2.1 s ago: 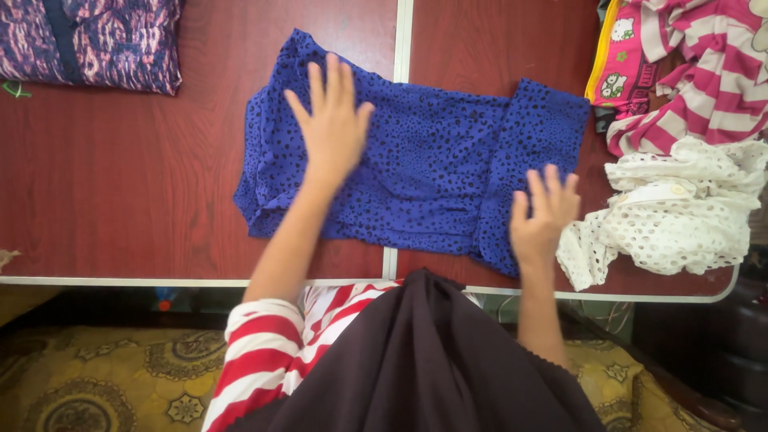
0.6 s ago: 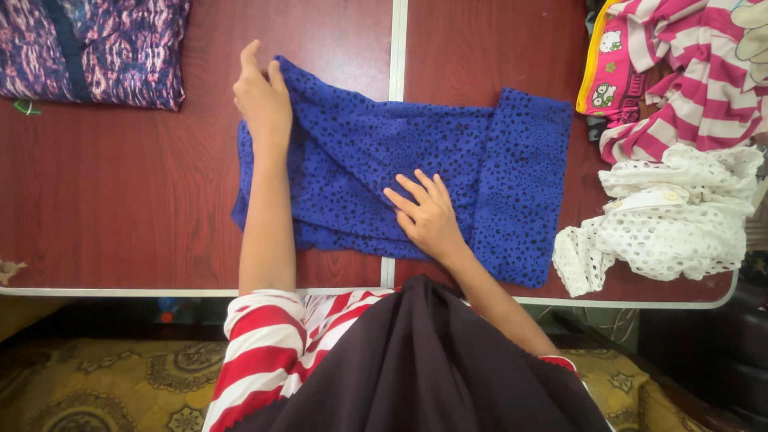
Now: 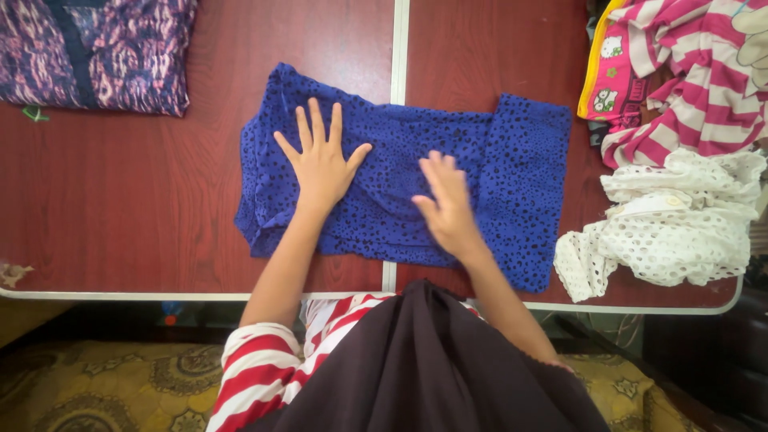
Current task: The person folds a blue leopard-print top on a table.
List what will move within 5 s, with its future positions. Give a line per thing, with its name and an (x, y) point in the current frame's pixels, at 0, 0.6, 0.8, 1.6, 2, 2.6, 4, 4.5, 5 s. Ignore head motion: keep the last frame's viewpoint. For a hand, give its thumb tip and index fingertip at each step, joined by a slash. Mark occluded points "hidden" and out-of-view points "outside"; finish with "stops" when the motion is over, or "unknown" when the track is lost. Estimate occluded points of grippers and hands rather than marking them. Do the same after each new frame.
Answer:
blue leopard-print top: (402, 182) (402, 182) (402, 182) (356, 163) (347, 165) (349, 166) (330, 152) (331, 152) (436, 142)
left hand: (370, 145)/(336, 106) (510, 272)/(530, 233) (501, 269)/(516, 222) (294, 128)/(326, 123) (324, 136)/(320, 125) (362, 129)/(347, 109) (251, 107)/(214, 63) (284, 165)/(273, 143) (404, 139)/(409, 118)
right hand: (416, 196)/(424, 162) (547, 230)/(565, 215) (537, 247)/(564, 222) (341, 224)/(336, 171) (327, 273)/(313, 210) (349, 269)/(326, 231) (314, 273)/(295, 256) (339, 213)/(331, 185) (411, 219)/(424, 189)

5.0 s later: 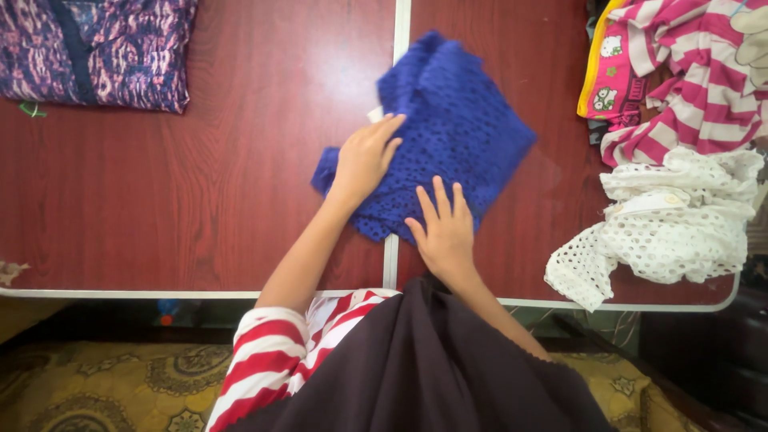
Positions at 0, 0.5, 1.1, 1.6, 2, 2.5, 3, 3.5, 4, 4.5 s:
blue leopard-print top: (432, 142) (424, 159) (422, 162) (418, 166) (420, 163) (423, 164) (426, 164) (424, 180) stops
left hand: (400, 139)/(405, 118) (319, 173)/(304, 190) (357, 200)/(341, 187) (360, 190)/(336, 180) (356, 194)/(348, 182) (340, 125)/(328, 111) (349, 144)/(348, 136) (361, 170)/(339, 142) (356, 159)/(347, 149) (412, 190)/(408, 164)
right hand: (408, 219)/(420, 189) (501, 112)/(513, 96) (460, 103)/(492, 60) (466, 84)/(479, 62) (460, 76)/(471, 70) (489, 130)/(515, 117) (512, 127)/(520, 119) (505, 150)/(529, 151) (508, 148)/(521, 154) (427, 182)/(431, 157)

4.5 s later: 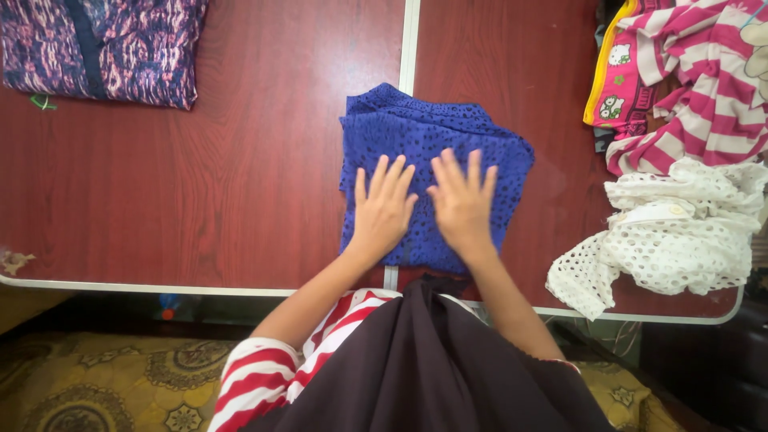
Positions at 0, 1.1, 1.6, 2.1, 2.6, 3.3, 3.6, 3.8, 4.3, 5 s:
blue leopard-print top: (432, 182) (432, 182) (432, 182) (432, 182) (432, 182) (451, 180) (446, 181) (411, 186) (434, 165) (430, 155)
left hand: (414, 193)/(411, 167) (401, 192)/(347, 141) (416, 196)/(395, 153) (428, 238)/(417, 195) (377, 174)/(336, 142) (411, 191)/(411, 159) (369, 163)/(372, 146) (361, 160)/(363, 141) (335, 144)/(362, 137) (354, 112)/(334, 103)
right hand: (430, 186)/(435, 161) (491, 180)/(520, 152) (458, 198)/(486, 163) (432, 235)/(445, 203) (421, 218)/(439, 179) (397, 173)/(413, 152) (424, 163)/(426, 157) (414, 177)/(414, 176) (482, 158)/(482, 136) (493, 138)/(539, 101)

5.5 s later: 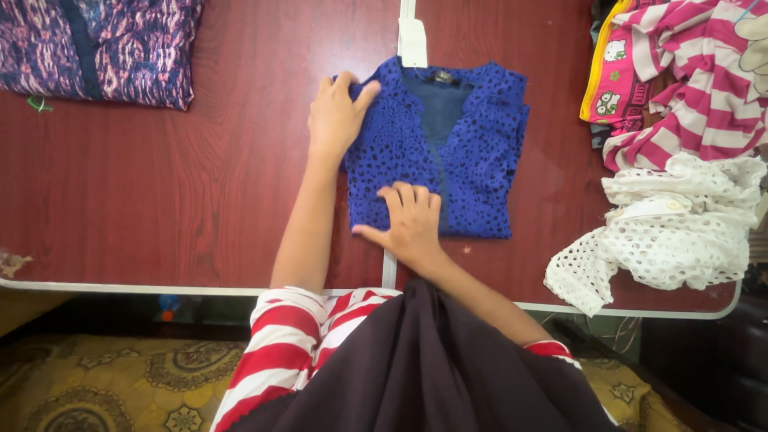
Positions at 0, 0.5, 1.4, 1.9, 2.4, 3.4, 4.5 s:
blue leopard-print top: (432, 154) (432, 150) (428, 154) (434, 156) (436, 154) (435, 151) (432, 169)
left hand: (376, 82)/(360, 89) (358, 93)/(355, 81) (376, 131)/(349, 132) (359, 123)/(363, 136) (381, 156)/(367, 149) (359, 129)/(354, 132) (348, 124)/(339, 124)
right hand: (353, 230)/(382, 195) (379, 234)/(379, 223) (497, 118)/(523, 109) (507, 115)/(516, 114) (503, 121)/(526, 123) (500, 125)/(511, 122) (508, 141)/(537, 119)

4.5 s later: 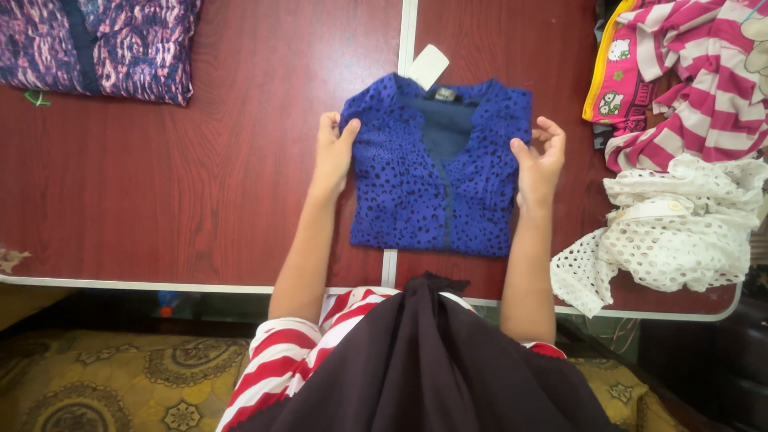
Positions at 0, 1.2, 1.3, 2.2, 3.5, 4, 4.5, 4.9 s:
left hand: (352, 121)/(343, 121) (357, 120)/(350, 111) (358, 119)/(349, 111) (423, 164)/(393, 116) (380, 118)/(370, 91) (425, 161)/(403, 111) (466, 267)/(486, 228) (472, 269)/(487, 232)
right hand: (513, 141)/(542, 120) (515, 138)/(549, 107) (509, 140)/(546, 112) (490, 156)/(517, 128) (499, 134)/(519, 107) (494, 141)/(517, 120) (473, 142)/(512, 110) (496, 112)/(526, 92)

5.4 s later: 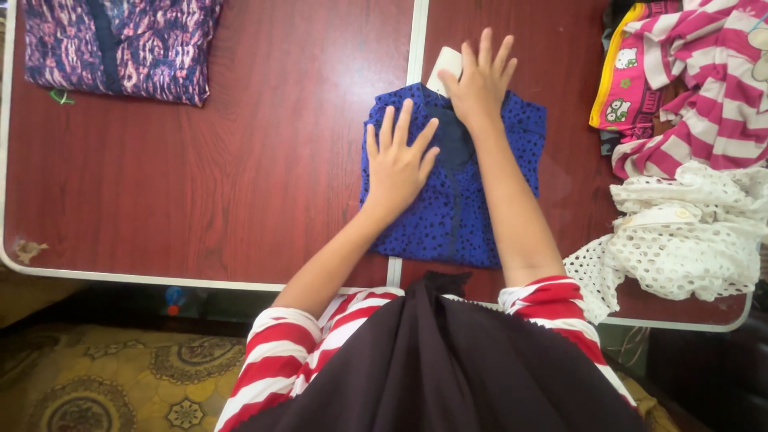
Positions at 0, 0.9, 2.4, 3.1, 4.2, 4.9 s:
left hand: (435, 148)/(434, 122) (429, 134)/(431, 108) (411, 150)/(394, 120) (404, 198)/(381, 161) (390, 162)/(376, 133) (465, 235)/(471, 205)
right hand: (441, 70)/(466, 42) (447, 139)/(441, 144) (442, 138)/(430, 106) (472, 167)/(479, 147) (516, 167)/(542, 141) (504, 160)/(520, 136)

